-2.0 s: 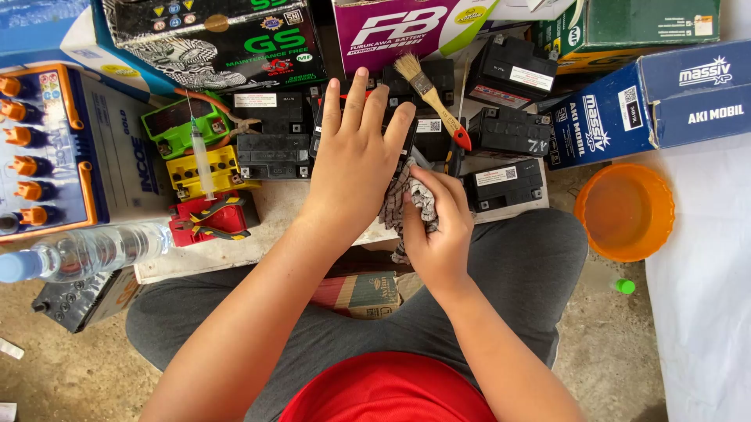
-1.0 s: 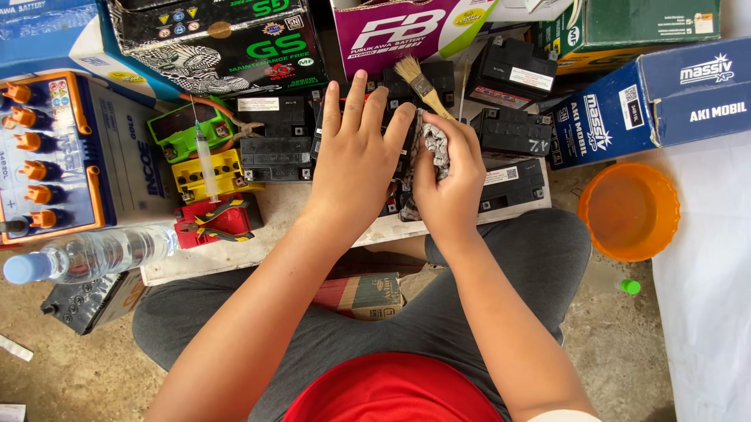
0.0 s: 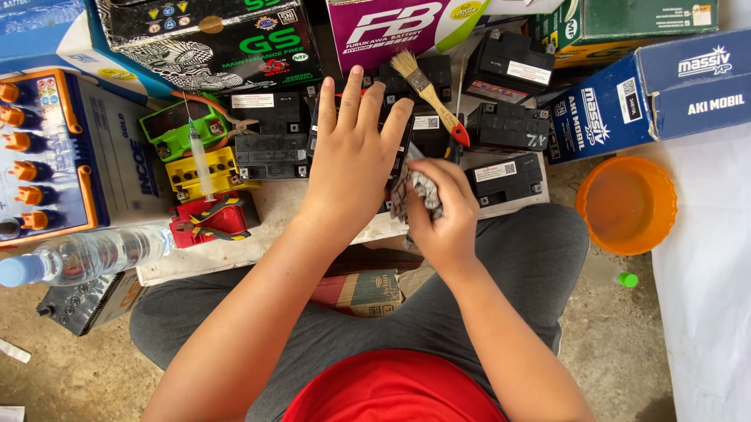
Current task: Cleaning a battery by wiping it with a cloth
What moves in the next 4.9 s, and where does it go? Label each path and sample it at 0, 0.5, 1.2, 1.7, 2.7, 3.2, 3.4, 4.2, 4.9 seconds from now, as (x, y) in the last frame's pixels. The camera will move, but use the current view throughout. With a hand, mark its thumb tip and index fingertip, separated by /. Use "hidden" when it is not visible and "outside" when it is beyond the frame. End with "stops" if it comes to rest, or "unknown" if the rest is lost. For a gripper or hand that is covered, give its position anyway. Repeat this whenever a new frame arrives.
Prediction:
gray patterned cloth: (418, 193) (415, 193) (416, 195) (426, 162) (415, 193) (421, 178) (422, 201) (383, 145) (346, 96)
left hand: (376, 153)/(403, 101) (375, 153)/(403, 102) (380, 144)/(403, 103) (382, 148)/(404, 102) (390, 185)/(306, 107) (395, 185)/(303, 108) (399, 183)/(302, 109) (398, 177)/(336, 126) (394, 178)/(342, 123)
right hand: (417, 184)/(413, 162) (416, 187)/(411, 162) (418, 190)/(409, 163) (427, 159)/(420, 127) (415, 188)/(405, 165) (421, 169)/(411, 144) (419, 197)/(406, 175) (389, 167)/(367, 131) (347, 108)/(329, 72)

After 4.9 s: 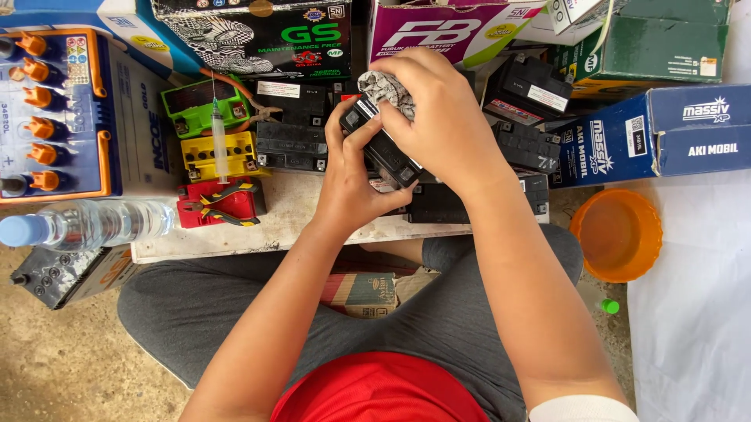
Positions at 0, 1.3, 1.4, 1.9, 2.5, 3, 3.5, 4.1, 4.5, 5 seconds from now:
gray patterned cloth: (386, 93) (378, 90) (387, 99) (389, 137) (370, 119) (365, 121) (364, 113) (358, 95) (361, 103) (362, 121)
left hand: (414, 179)/(377, 119) (403, 191)/(379, 120) (402, 191)/(379, 123) (399, 190)/(340, 89) (395, 195)/(352, 93) (393, 192)/(351, 95) (393, 195)/(348, 95) (394, 195)/(348, 90) (391, 197)/(347, 95) (398, 194)/(351, 93)
right hand: (386, 104)/(373, 67) (382, 98)/(369, 66) (387, 113)/(379, 77) (402, 143)/(382, 115) (379, 133)/(365, 103) (372, 121)/(355, 97) (369, 126)/(360, 93) (361, 102)/(355, 74) (365, 110)/(361, 81) (368, 129)/(364, 101)

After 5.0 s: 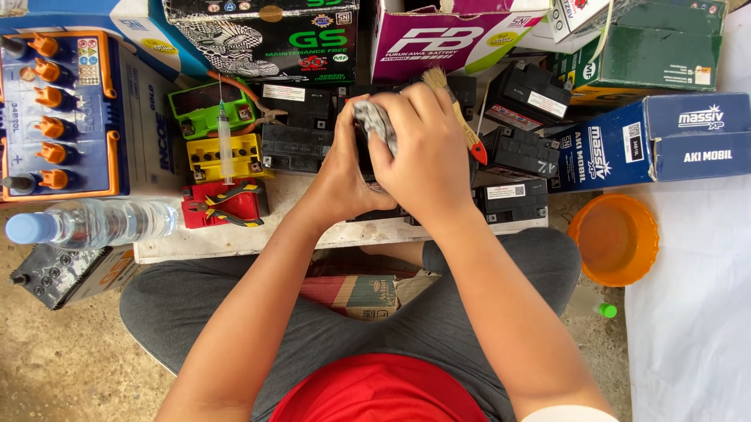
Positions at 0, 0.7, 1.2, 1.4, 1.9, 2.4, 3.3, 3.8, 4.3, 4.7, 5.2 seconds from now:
gray patterned cloth: (374, 123) (385, 140) (362, 88) (361, 88) (401, 166) (373, 95) (361, 86) (405, 169) (379, 107) (389, 119) (395, 146)
right hand: (379, 131)/(376, 104) (391, 144)/(382, 115) (361, 97)/(367, 72) (363, 97)/(364, 71) (401, 170)/(398, 144) (374, 111)/(377, 81) (367, 95)/(367, 70) (404, 180)/(400, 150) (383, 118)/(382, 89) (390, 128)/(391, 100) (397, 153)/(396, 129)

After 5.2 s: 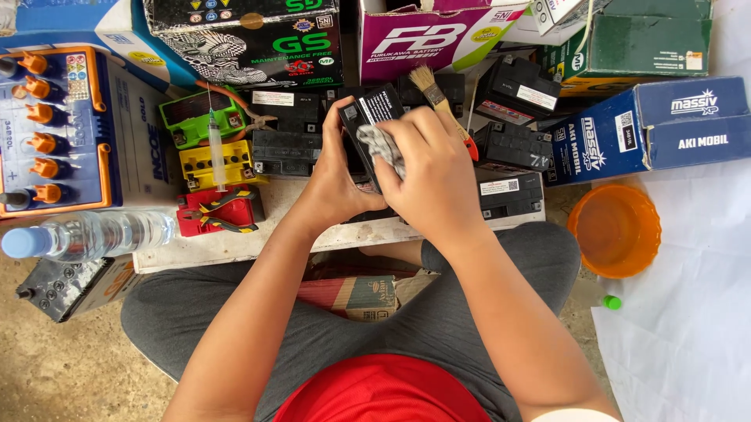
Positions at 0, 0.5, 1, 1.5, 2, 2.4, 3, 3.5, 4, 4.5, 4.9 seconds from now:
gray patterned cloth: (380, 147) (336, 111) (355, 187) (328, 120) (337, 147) (361, 180) (312, 86) (335, 144) (354, 159) (322, 94) (349, 154)
left hand: (392, 197)/(348, 98) (399, 194)/(348, 104) (390, 198)/(347, 103) (389, 181)/(350, 104) (392, 186)/(350, 107) (393, 193)/(348, 101) (395, 192)/(349, 104) (398, 195)/(356, 111) (400, 201)/(350, 104) (391, 193)/(351, 111) (396, 196)/(349, 105)
right hand: (383, 153)/(381, 129) (344, 120)/(340, 92) (361, 189)/(350, 172) (333, 125)/(328, 99) (347, 155)/(341, 126) (370, 179)/(358, 161) (323, 105)/(319, 69) (347, 153)/(336, 130) (362, 162)/(352, 139) (340, 109)/(325, 71) (357, 157)/(345, 134)

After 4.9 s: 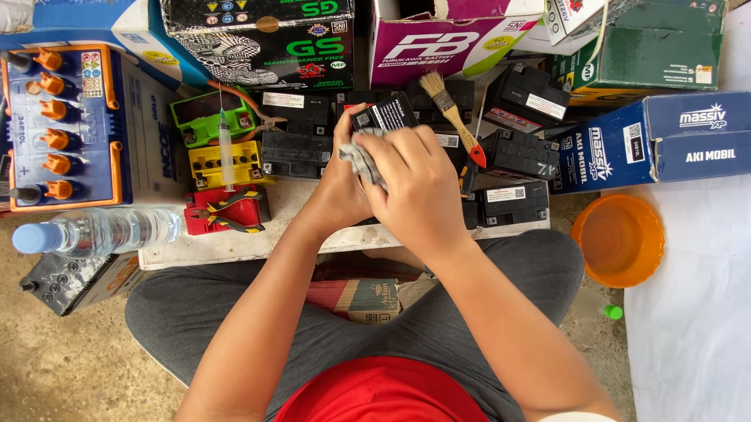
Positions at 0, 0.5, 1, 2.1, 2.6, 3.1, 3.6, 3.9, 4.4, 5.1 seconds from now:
gray patterned cloth: (360, 158) (360, 150) (340, 108) (329, 90) (346, 128) (369, 153) (341, 96) (331, 87) (360, 151) (334, 103)
left hand: (404, 200)/(360, 109) (409, 200)/(359, 109) (403, 196)/(370, 124) (396, 201)/(348, 105) (410, 198)/(365, 118) (405, 200)/(356, 108) (398, 198)/(354, 104) (395, 198)/(353, 105) (410, 203)/(364, 112) (404, 199)/(360, 108)
right hand: (369, 162)/(358, 139) (367, 151)/(360, 131) (352, 120)/(346, 91) (340, 102)/(336, 72) (349, 138)/(350, 111) (372, 161)/(370, 135) (347, 109)/(349, 84) (340, 101)/(338, 70) (363, 166)/(364, 136) (342, 112)/(344, 89)

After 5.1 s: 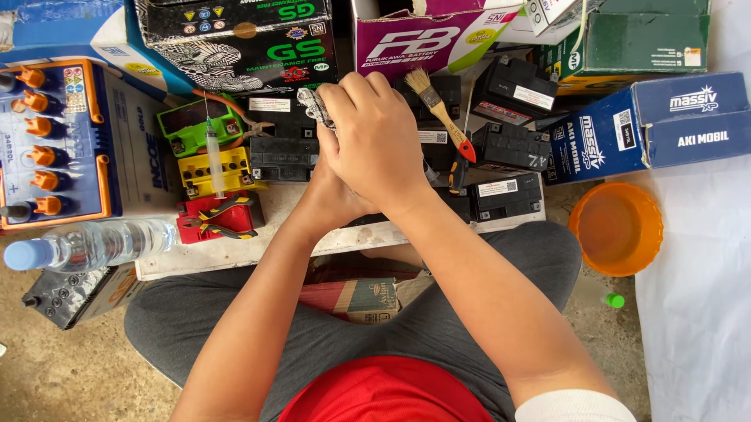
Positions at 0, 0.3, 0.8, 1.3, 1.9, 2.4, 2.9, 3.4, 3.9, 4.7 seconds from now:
gray patterned cloth: (315, 105) (329, 128) (345, 136) (323, 66) (333, 100) (371, 177) (341, 122) (318, 89) (364, 167) (309, 81)
right hand: (323, 115)/(323, 92) (334, 144)/(337, 118) (349, 148)/(351, 121) (329, 81)/(338, 59) (333, 112)/(345, 87) (371, 184)/(375, 161) (343, 132)/(346, 106) (325, 102)/(325, 77) (360, 171)/(366, 146) (316, 94)/(320, 71)

